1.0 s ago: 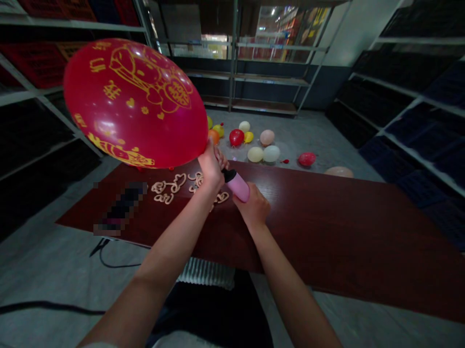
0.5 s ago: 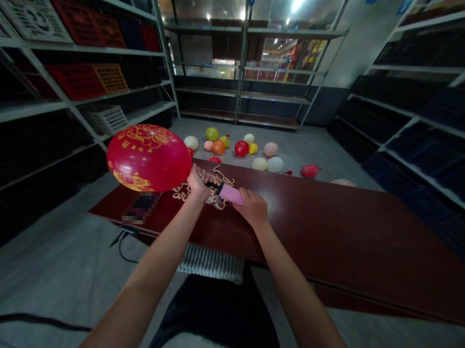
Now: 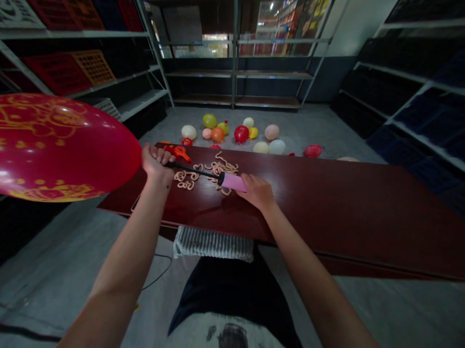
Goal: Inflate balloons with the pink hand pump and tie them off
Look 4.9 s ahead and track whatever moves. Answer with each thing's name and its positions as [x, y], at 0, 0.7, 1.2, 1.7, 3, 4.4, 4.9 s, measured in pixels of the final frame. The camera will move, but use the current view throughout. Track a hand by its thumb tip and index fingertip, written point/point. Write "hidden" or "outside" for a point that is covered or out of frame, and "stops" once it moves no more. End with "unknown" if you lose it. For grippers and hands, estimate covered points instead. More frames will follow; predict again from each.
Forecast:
red balloon with gold print: [64, 147] [183, 109] [147, 128] [86, 140] [141, 121] [272, 135] [265, 122]
pink hand pump: [234, 183] [248, 172] [237, 176] [235, 180] [238, 177] [259, 188] [259, 188]
left hand: [150, 143]/[154, 158] [214, 133]/[222, 148] [202, 145]/[205, 156] [157, 146]/[160, 157] [205, 141]/[209, 155] unknown
right hand: [239, 188]/[241, 178] [247, 178]/[255, 170] [240, 183]/[246, 175] [238, 186]/[242, 177] [239, 183]/[246, 175] [239, 177]/[230, 163] [243, 167]/[235, 157]

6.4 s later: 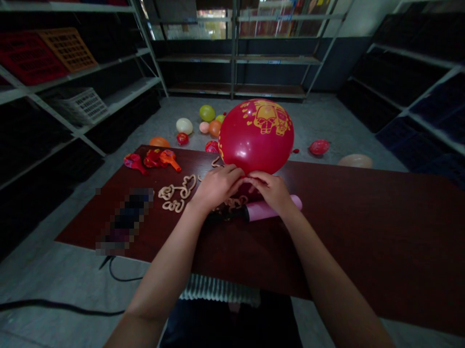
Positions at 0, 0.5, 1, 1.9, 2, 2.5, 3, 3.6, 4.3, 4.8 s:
red balloon with gold print: [256, 137] [279, 125] [267, 135] [267, 136] [266, 135] [262, 134] [260, 138] [250, 139] [256, 135] [245, 137]
beige string piece: hidden [234, 188] [233, 186] [230, 186] [231, 184] [242, 177] [248, 185] [251, 185] [253, 185] [259, 173]
left hand: [244, 178]/[243, 179] [230, 187]/[231, 185] [241, 172]/[240, 171] [240, 161]/[246, 162] [236, 156]/[248, 158] [253, 174]/[249, 170] [256, 186]/[259, 169] [252, 182]/[259, 178] [254, 182]/[259, 180] [249, 174]/[255, 173]
right hand: [249, 178]/[245, 177] [261, 169]/[260, 169] [256, 173]/[256, 172] [255, 174]/[257, 173] [255, 174]/[255, 174] [251, 181]/[247, 180] [253, 177]/[252, 178] [251, 177]/[245, 174] [256, 179]/[254, 175] [264, 169]/[263, 171]

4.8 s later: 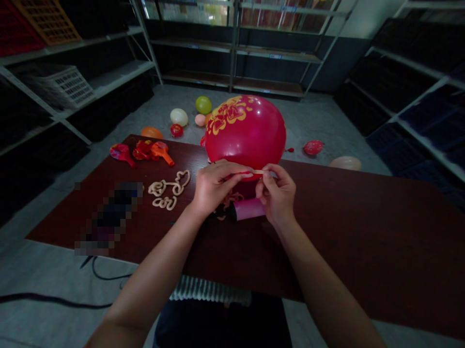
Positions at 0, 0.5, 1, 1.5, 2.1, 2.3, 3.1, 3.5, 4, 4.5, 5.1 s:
red balloon with gold print: [246, 133] [242, 131] [246, 132] [242, 132] [256, 134] [249, 132] [245, 131] [257, 133] [230, 144] [256, 136] [249, 134]
beige string piece: [258, 173] [247, 177] [248, 178] [247, 176] [248, 177] [244, 173] [248, 171] [251, 172] [270, 185] [257, 180] [252, 184]
left hand: [248, 174]/[254, 173] [243, 171]/[247, 170] [244, 172]/[248, 170] [244, 167]/[245, 166] [250, 167]/[247, 166] [240, 158]/[237, 159] [246, 163]/[242, 163] [247, 166]/[245, 164] [265, 200]/[270, 199] [247, 179]/[255, 173] [249, 179]/[249, 182]
right hand: [264, 169]/[262, 170] [250, 174]/[250, 178] [248, 179]/[247, 186] [239, 182]/[236, 183] [236, 186]/[236, 188] [240, 189]/[240, 198] [238, 184]/[237, 184] [258, 168]/[254, 184] [268, 163]/[274, 181] [257, 171]/[260, 189] [257, 175]/[252, 181]

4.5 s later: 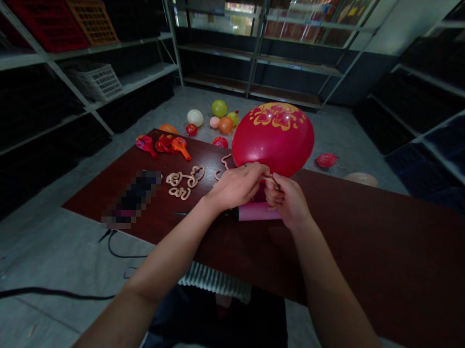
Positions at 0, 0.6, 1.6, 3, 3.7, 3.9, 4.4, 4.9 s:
red balloon with gold print: [273, 139] [267, 136] [265, 139] [278, 141] [273, 140] [274, 140] [281, 143] [290, 148]
beige string piece: [270, 180] [265, 184] [264, 189] [262, 166] [248, 165] [253, 166] [260, 176] [260, 175]
left hand: [259, 179]/[267, 174] [262, 178]/[261, 181] [269, 184]/[276, 182] [261, 174]/[273, 161] [263, 177]/[272, 171] [265, 180]/[278, 173] [267, 174]/[265, 175] [264, 173]/[261, 175]
right hand: [271, 171]/[271, 189] [270, 175]/[264, 181] [268, 179]/[264, 178] [269, 172]/[265, 176] [268, 175]/[264, 179] [274, 175]/[270, 178] [271, 177]/[268, 176] [267, 179]/[263, 175]

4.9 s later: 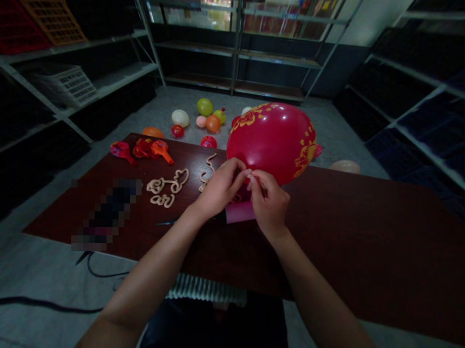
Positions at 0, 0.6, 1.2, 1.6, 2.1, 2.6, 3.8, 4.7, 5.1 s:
red balloon with gold print: [272, 143] [252, 135] [263, 140] [264, 134] [259, 140] [261, 132] [210, 143] stops
pink hand pump: [242, 212] [242, 212] [242, 212] [242, 212] [242, 212] [242, 212] [240, 210] [259, 213] [259, 213]
orange balloon: [161, 149] [161, 149] [161, 149] [161, 149] [161, 149] [161, 149] [161, 149] [160, 148] [200, 142]
beige string piece: [247, 173] [234, 162] [229, 169] [237, 170] [230, 173] [229, 174] [269, 193] stops
left hand: [249, 172]/[246, 175] [253, 176]/[254, 175] [218, 148]/[219, 162] [239, 161]/[238, 160] [207, 144]/[221, 166] [207, 144]/[220, 169] [168, 161]/[174, 156] [176, 159]/[172, 158] [192, 134]/[194, 135]
right hand: [252, 178]/[248, 174] [252, 176]/[249, 172] [240, 180]/[237, 185] [247, 176]/[244, 179] [241, 183]/[237, 186] [242, 183]/[237, 184] [230, 222]/[223, 203] [250, 180]/[235, 194] [254, 177]/[235, 196]

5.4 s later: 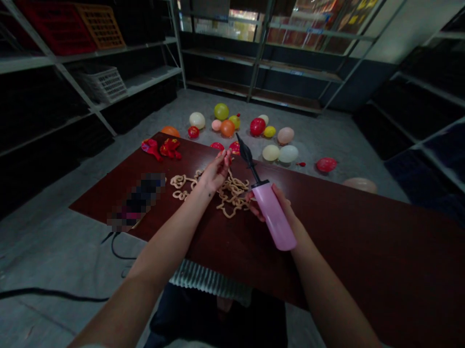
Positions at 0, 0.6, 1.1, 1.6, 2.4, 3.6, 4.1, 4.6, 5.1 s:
pink hand pump: [273, 215] [272, 213] [265, 225] [265, 224] [267, 223] [257, 221] [259, 206] [269, 192] [264, 195]
orange balloon: [226, 159] [242, 168] [199, 156] [202, 153] [215, 152] [206, 157] [169, 152] [158, 151] [173, 153]
left hand: [224, 156]/[224, 151] [236, 167]/[240, 163] [209, 150]/[212, 143] [214, 144]/[213, 150] [225, 145]/[226, 153] [209, 138]/[217, 156] [188, 132]/[191, 157] [170, 136]/[187, 160] [194, 145]/[196, 163]
right hand: [272, 182]/[250, 196] [274, 182]/[250, 194] [253, 195]/[238, 213] [255, 192]/[238, 209] [257, 189]/[239, 206] [246, 206]/[238, 208] [248, 215]/[247, 194] [267, 197]/[275, 186] [264, 202]/[275, 197]

